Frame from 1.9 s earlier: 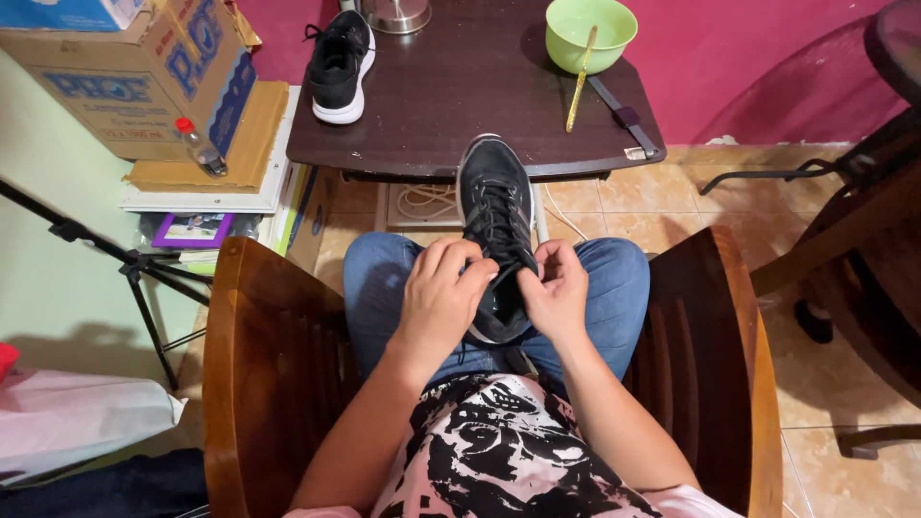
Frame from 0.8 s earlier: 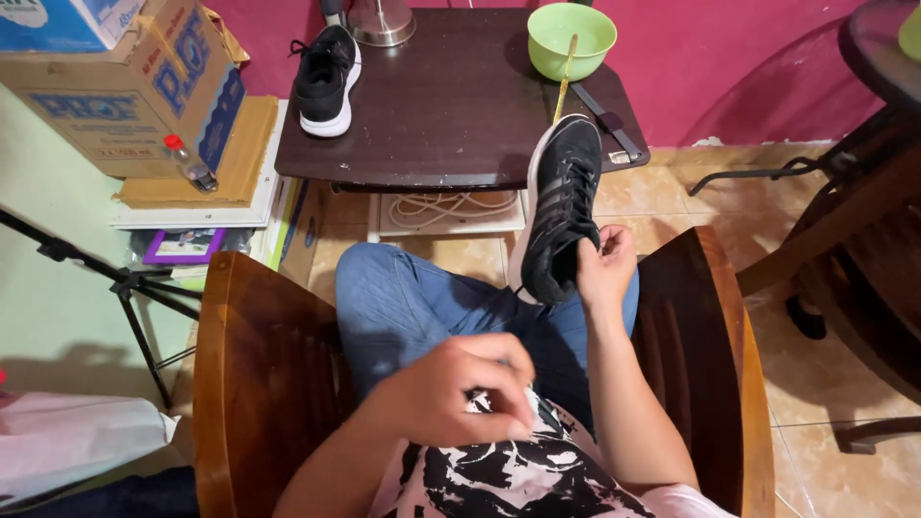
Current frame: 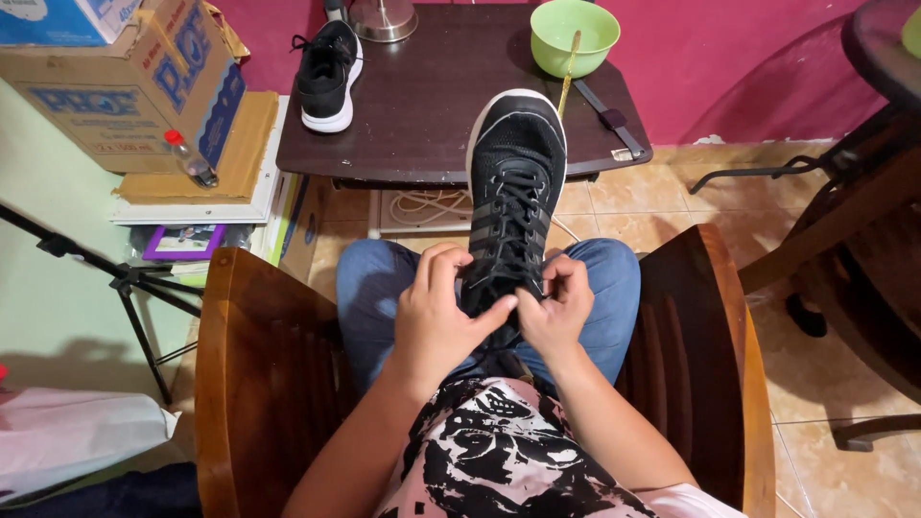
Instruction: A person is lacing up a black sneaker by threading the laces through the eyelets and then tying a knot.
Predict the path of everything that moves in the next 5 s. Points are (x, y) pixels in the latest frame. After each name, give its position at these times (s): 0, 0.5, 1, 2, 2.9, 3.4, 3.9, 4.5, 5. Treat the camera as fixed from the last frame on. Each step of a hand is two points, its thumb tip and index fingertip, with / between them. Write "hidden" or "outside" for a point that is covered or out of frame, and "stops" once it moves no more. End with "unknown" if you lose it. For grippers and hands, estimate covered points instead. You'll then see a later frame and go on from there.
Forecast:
black sneaker with gray stripes: (511, 213) (492, 244) (484, 249) stops
black shoelace: (511, 242) (492, 258) (484, 260) (479, 270) (479, 265) stops
left hand: (511, 297)/(467, 263) (471, 301)/(460, 283) (465, 303)/(460, 299) (454, 288)/(452, 288) (540, 273)/(540, 266) (464, 289)/(471, 272) (468, 281)/(470, 274) (479, 274)/(478, 261) (474, 270)/(474, 265)
right hand: (525, 282)/(545, 277) (505, 290)/(517, 280) (500, 285)/(510, 281) (487, 297)/(484, 292) (450, 217)/(428, 208) (493, 294)/(482, 268) (482, 292)/(483, 286) (485, 259)/(484, 253) (484, 277)/(486, 271)

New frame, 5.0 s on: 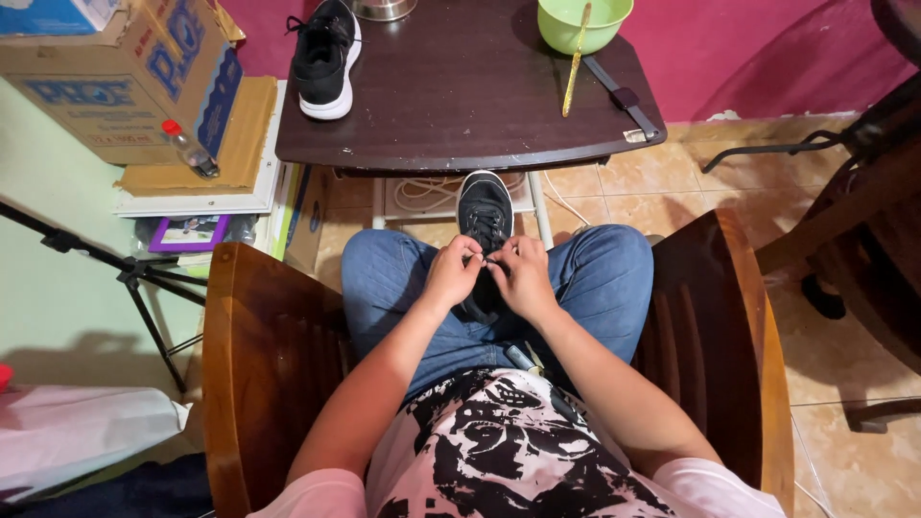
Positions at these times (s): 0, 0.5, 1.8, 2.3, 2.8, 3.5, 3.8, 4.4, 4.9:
left hand: (479, 257)/(479, 252) (474, 259)/(476, 254) (478, 300)/(478, 296) (488, 295)/(488, 286) (497, 287)/(491, 285) (492, 271)/(489, 271) (489, 280)/(484, 266) (487, 271)/(486, 261) (484, 272)/(483, 266)
right hand: (490, 264)/(492, 259) (488, 270)/(486, 262) (491, 279)/(504, 272) (502, 275)/(510, 266) (498, 277)/(511, 277) (521, 270)/(513, 276) (524, 263)/(509, 262) (511, 270)/(508, 264) (508, 264)/(507, 259)

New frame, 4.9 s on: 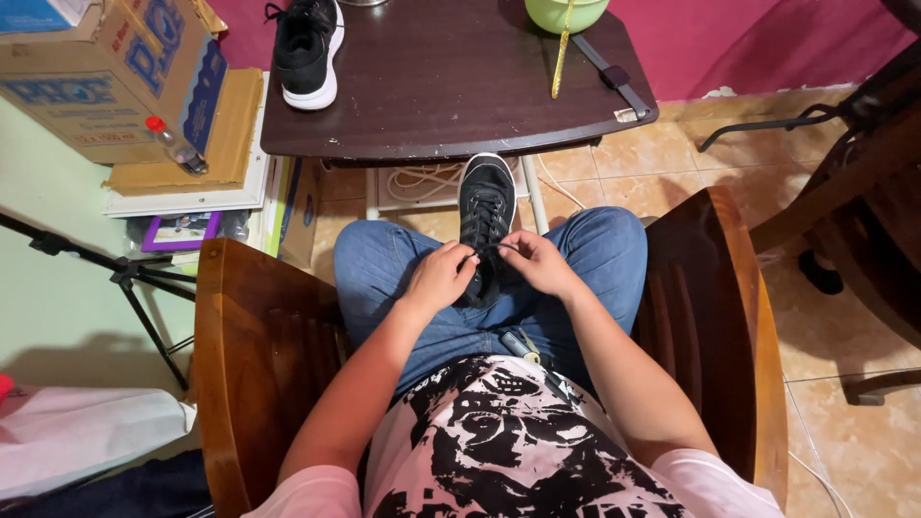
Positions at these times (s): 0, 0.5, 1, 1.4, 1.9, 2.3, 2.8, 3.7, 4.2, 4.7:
black sneaker with gray stripes: (485, 226) (485, 224) (483, 226) (482, 227) (483, 226) (479, 231) (473, 246) (478, 251) (478, 248) (486, 231)
left hand: (476, 260)/(474, 254) (477, 259)/(475, 255) (477, 258)/(472, 258) (477, 257)/(470, 260) (476, 256)/(471, 260) (457, 255)/(455, 261) (468, 260)/(463, 266) (474, 262)/(460, 242) (464, 266)/(462, 240) (469, 276)/(469, 243)
right hand: (501, 251)/(499, 246) (481, 265)/(483, 232) (482, 261)/(484, 256) (486, 263)/(484, 256) (485, 268)/(492, 262) (504, 265)/(521, 284) (504, 264)/(493, 231) (496, 250)/(502, 249) (500, 249)/(504, 251) (510, 256)/(514, 255)

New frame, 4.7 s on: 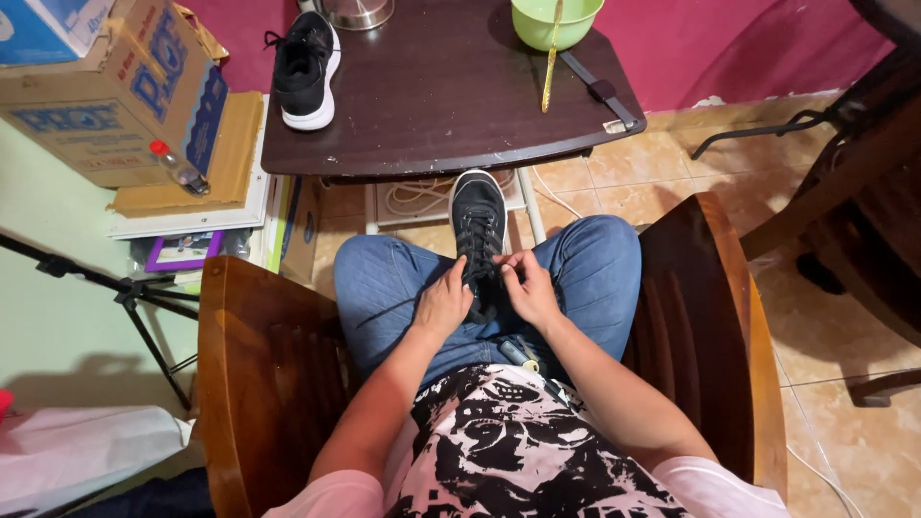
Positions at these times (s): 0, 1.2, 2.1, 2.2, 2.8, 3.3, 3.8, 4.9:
left hand: (464, 286)/(464, 254) (466, 284)/(454, 251) (456, 263)/(446, 268) (452, 258)/(445, 274) (473, 255)/(472, 249) (467, 259)/(474, 251) (474, 254)/(466, 249) (466, 249)/(462, 253)
right hand: (503, 265)/(507, 264) (497, 261)/(498, 259) (503, 258)/(504, 263) (508, 258)/(506, 265) (497, 238)/(489, 243) (479, 249)/(482, 235) (477, 257)/(473, 251) (472, 263)/(476, 254)

